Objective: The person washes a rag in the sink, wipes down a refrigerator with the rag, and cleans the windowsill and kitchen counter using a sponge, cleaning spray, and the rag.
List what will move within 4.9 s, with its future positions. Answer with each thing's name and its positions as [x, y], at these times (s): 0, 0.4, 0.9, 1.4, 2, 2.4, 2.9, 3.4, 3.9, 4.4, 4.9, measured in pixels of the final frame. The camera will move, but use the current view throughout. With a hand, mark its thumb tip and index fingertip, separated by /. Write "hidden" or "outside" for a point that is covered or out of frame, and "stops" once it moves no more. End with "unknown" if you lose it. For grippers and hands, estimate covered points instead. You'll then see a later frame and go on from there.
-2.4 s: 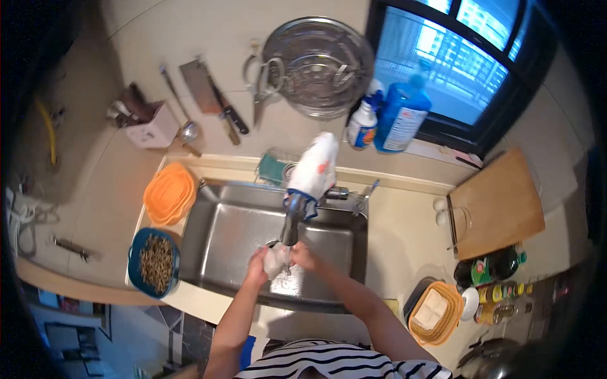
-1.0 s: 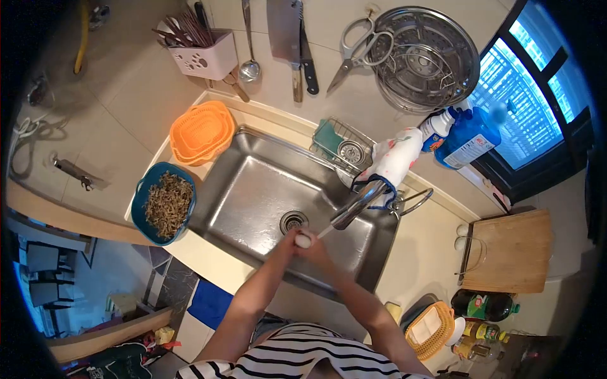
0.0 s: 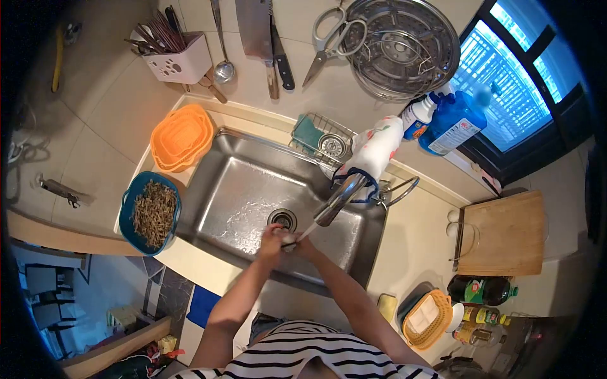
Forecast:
white rag with dark trim: [286, 241] [290, 246] [303, 238] [302, 243] [308, 243] [313, 243] [319, 244] [326, 246] [385, 265] [454, 202] [441, 179]
chrome faucet handle: hidden hidden [358, 195] hidden hidden hidden [371, 176] stops
left hand: [285, 231]/[279, 226] [288, 227]/[296, 233] [304, 232]/[311, 237] [305, 244]/[309, 241] [308, 251]/[305, 247] [305, 245]/[305, 240] [304, 242]/[306, 233] [298, 223]/[299, 217] [393, 281]/[395, 272] [389, 264]/[396, 253] [390, 270]/[397, 261]
right hand: [286, 251]/[288, 233] [290, 257]/[289, 243] [336, 217]/[348, 204] [332, 249]/[333, 222] [304, 245]/[305, 241] [308, 250]/[308, 242] [322, 249]/[325, 236] [356, 252]/[357, 241] [366, 258]/[380, 248] [437, 205]/[445, 192] [446, 178]/[448, 174]

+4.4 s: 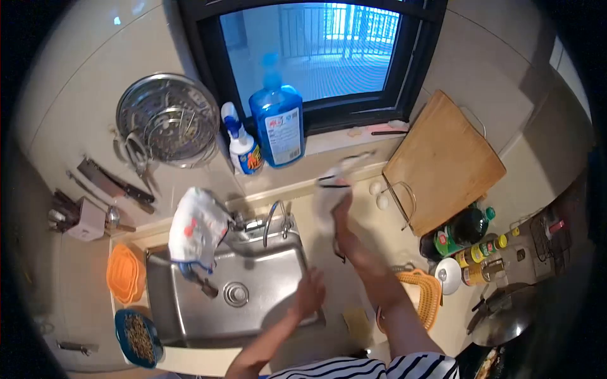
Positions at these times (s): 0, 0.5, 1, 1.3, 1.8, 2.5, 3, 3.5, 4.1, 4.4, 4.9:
white rag with dark trim: [332, 192] [330, 169] [384, 159] [372, 167] [286, 192] [299, 195] [299, 304] [256, 348] [355, 329] [307, 329] [243, 340]
yellow sponge: [357, 322] [357, 322] [357, 322] [357, 322] [357, 322] [357, 322] [308, 313] [268, 301] [200, 301] stops
orange colander with tofu: [417, 298] [417, 298] [417, 298] [417, 298] [417, 298] [417, 298] [417, 298] [417, 298] [395, 287] [354, 232] [339, 212]
left hand: [320, 285]/[319, 272] [337, 284]/[338, 272] [336, 284]/[336, 272] [336, 284]/[337, 271] [334, 283]/[335, 272] [334, 285]/[335, 272] [280, 304]/[282, 290] [247, 349]/[244, 337] [338, 348]/[350, 344] [291, 346]/[296, 337] [243, 351]/[239, 337]
right hand: [316, 209]/[312, 193] [334, 164]/[336, 159] [370, 157]/[376, 157] [352, 161]/[359, 157] [284, 197]/[280, 185] [310, 194]/[306, 189] [341, 325]/[343, 311] [341, 328]/[349, 312] [414, 308]/[409, 305] [381, 247]/[374, 248] [313, 296]/[308, 285]

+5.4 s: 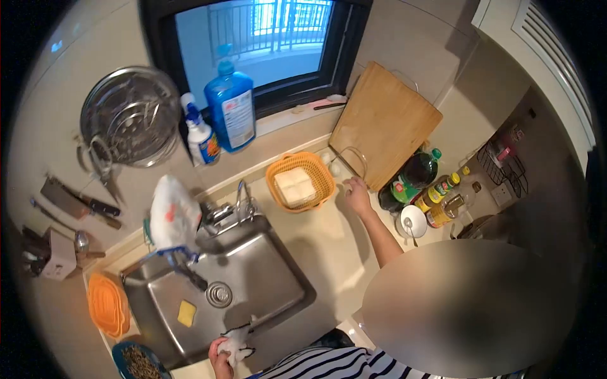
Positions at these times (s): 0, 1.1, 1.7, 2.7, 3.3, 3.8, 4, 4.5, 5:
white rag with dark trim: [235, 345] [207, 342] [188, 361] [188, 346] [259, 322] [276, 331] [278, 334] [280, 328] [304, 316]
white egg: [326, 157] [320, 232] [99, 309] [106, 299] [106, 299] [106, 299] [105, 299] [100, 299] [135, 307]
white egg: [335, 170] [333, 249] [109, 310] [112, 306] [112, 306] [112, 306] [111, 306] [111, 309] [142, 323]
small orange colander: [108, 303] [108, 303] [108, 303] [108, 303] [108, 303] [108, 303] [107, 303] [102, 308] [130, 312]
left hand: [228, 355]/[227, 342] [210, 353]/[203, 343] [196, 366]/[185, 360] [177, 344]/[178, 338] [247, 325]/[242, 310] [109, 318]/[109, 321] [110, 317]/[109, 316] [103, 332]/[98, 324] [137, 330]/[130, 324]
right hand: [346, 191]/[344, 183] [327, 222]/[315, 224] [98, 307]/[100, 307] [228, 334]/[226, 329] [257, 326]/[251, 302] [276, 329]/[274, 313] [277, 332]/[276, 316] [276, 328]/[275, 312] [299, 321]/[300, 303]

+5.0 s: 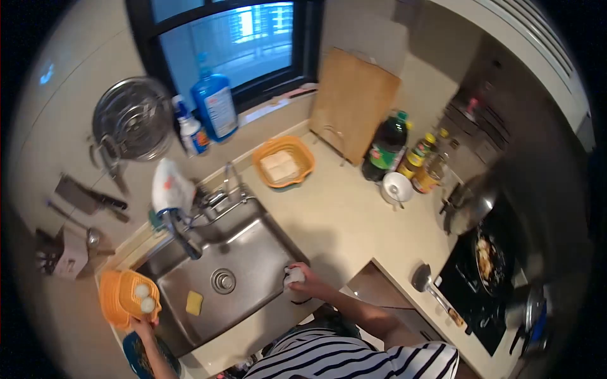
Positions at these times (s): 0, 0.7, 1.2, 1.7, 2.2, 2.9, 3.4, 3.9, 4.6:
white rag with dark trim: [295, 281] [305, 259] [380, 223] [313, 240] [295, 260] [268, 289] [291, 294] [332, 239] [336, 239]
white egg: [142, 292] [241, 285] [261, 280] [257, 264] [246, 284] [204, 294] [181, 306] [242, 274] [252, 243]
white egg: [148, 305] [235, 299] [251, 292] [246, 279] [239, 300] [197, 309] [178, 319] [239, 287] [251, 258]
small orange colander: [138, 297] [231, 288] [244, 282] [243, 270] [238, 285] [195, 295] [171, 310] [229, 274] [249, 256]
left hand: [143, 311]/[137, 307] [217, 304]/[215, 298] [237, 295]/[234, 292] [233, 287]/[230, 284] [220, 307]/[216, 305] [187, 317]/[184, 314] [171, 325]/[168, 324] [230, 291]/[225, 287] [252, 274]/[248, 270]
right hand: [291, 286]/[290, 268] [318, 258]/[307, 245] [365, 228]/[376, 214] [310, 258]/[306, 254] [248, 251]/[239, 258] [266, 297]/[262, 292] [315, 311]/[297, 302] [331, 261]/[332, 245] [359, 256]/[358, 242]

